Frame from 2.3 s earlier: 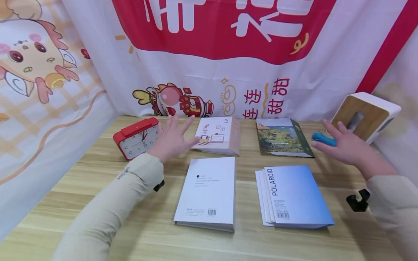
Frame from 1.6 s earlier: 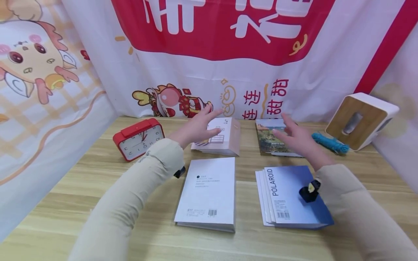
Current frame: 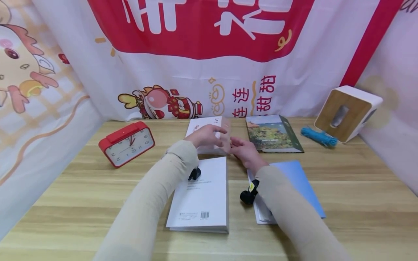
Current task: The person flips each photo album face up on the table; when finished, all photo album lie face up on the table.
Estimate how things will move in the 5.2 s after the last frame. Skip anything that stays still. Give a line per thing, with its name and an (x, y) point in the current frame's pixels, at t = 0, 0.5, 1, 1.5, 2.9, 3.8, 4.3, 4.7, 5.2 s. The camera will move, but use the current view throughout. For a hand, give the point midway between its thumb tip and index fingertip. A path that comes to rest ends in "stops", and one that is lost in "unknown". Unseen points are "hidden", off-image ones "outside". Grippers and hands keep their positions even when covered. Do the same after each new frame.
white illustrated photo album with pink spine: (210, 136) (210, 134) (211, 134) (212, 133) (218, 127) (219, 124) (215, 124) (214, 125) (218, 124)
left hand: (222, 138) (219, 146) (220, 147) (220, 146) (219, 123) (213, 125) (210, 126) (209, 127) (217, 128)
right hand: (227, 143) (224, 146) (222, 147) (222, 147) (225, 124) (222, 124) (220, 124) (220, 126) (221, 131)

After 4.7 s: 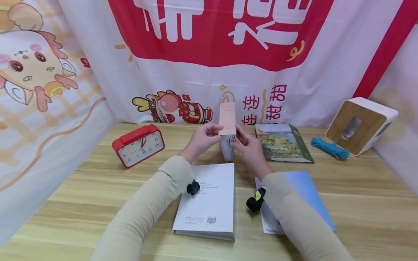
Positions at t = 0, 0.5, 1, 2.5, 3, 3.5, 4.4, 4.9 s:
white illustrated photo album with pink spine: (227, 130) (231, 130) (228, 130) (229, 131) (228, 128) (222, 129) (219, 137) (218, 140)
left hand: (219, 132) (228, 134) (231, 133) (233, 134) (233, 130) (214, 124) (199, 142) (197, 149)
right hand: (230, 132) (231, 137) (229, 138) (224, 146) (227, 148) (230, 142) (227, 151) (225, 155)

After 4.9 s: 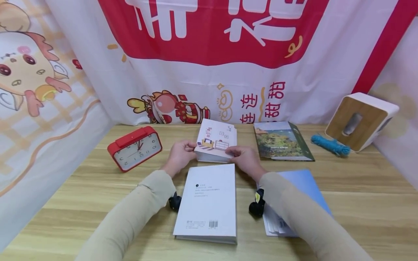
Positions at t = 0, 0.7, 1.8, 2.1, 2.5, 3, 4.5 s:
left hand: (195, 150) (195, 151) (209, 140) (232, 138) (263, 133) (278, 139) (295, 153)
right hand: (224, 156) (223, 156) (247, 141) (262, 134) (288, 129) (309, 135) (301, 153)

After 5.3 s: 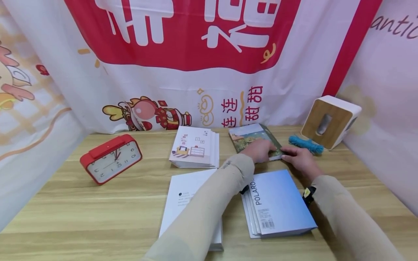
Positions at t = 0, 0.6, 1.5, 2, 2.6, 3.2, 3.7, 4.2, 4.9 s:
green landscape photo album: (256, 141) (255, 141) (254, 139) (254, 137) (259, 134) (261, 131) (257, 133) (253, 135) (253, 135)
left hand: (269, 155) (270, 158) (268, 152) (265, 145) (268, 141) (264, 136) (253, 138) (251, 138) (248, 137)
right hand: (278, 152) (279, 151) (279, 146) (277, 140) (281, 132) (277, 126) (264, 132) (260, 136) (260, 134)

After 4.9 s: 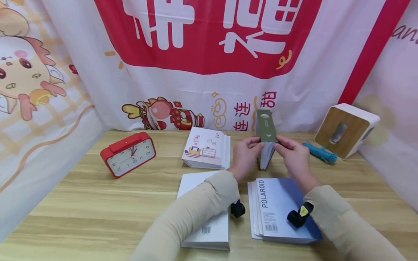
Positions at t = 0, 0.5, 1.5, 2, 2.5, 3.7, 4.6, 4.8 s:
green landscape photo album: (265, 138) (263, 138) (260, 135) (259, 133) (254, 132) (274, 146) (272, 150) (273, 150)
left hand: (260, 140) (265, 138) (262, 140) (260, 138) (257, 135) (258, 149) (252, 160) (254, 162)
right hand: (272, 138) (269, 139) (255, 146) (253, 147) (256, 147) (276, 153) (272, 165) (273, 165)

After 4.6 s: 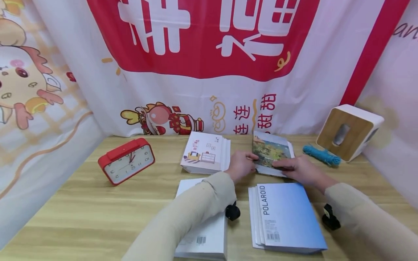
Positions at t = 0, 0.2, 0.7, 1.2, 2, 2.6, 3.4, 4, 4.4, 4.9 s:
plain white photo album with barcode: (201, 217) (201, 217) (201, 217) (201, 217) (201, 217) (201, 217) (201, 217) (195, 214) (197, 212) (199, 209)
left hand: (253, 164) (255, 165) (254, 166) (255, 151) (220, 206) (214, 229) (212, 236) (216, 235) (217, 230) (214, 221)
right hand: (273, 168) (274, 168) (274, 168) (275, 154) (245, 189) (222, 224) (215, 230) (221, 225) (222, 220) (218, 216)

